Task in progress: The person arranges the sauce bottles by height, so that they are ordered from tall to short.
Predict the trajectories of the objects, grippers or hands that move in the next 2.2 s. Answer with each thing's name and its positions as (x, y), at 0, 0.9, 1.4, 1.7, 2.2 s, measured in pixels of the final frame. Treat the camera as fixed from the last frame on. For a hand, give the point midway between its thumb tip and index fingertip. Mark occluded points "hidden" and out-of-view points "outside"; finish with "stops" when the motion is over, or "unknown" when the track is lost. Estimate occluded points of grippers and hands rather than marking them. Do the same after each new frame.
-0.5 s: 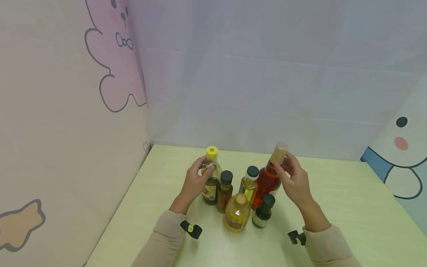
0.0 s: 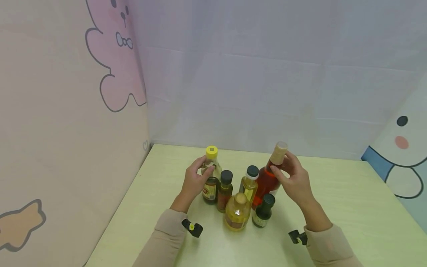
tall red sauce bottle with beige cap: (270, 178) (269, 177) (268, 174) (266, 172) (261, 168)
right hand: (275, 160) (274, 157) (272, 153) (269, 150) (265, 146)

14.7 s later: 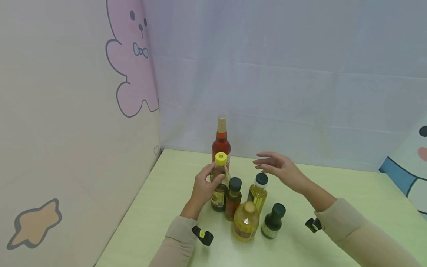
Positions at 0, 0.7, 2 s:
right hand: (258, 161) (262, 169) (261, 180)

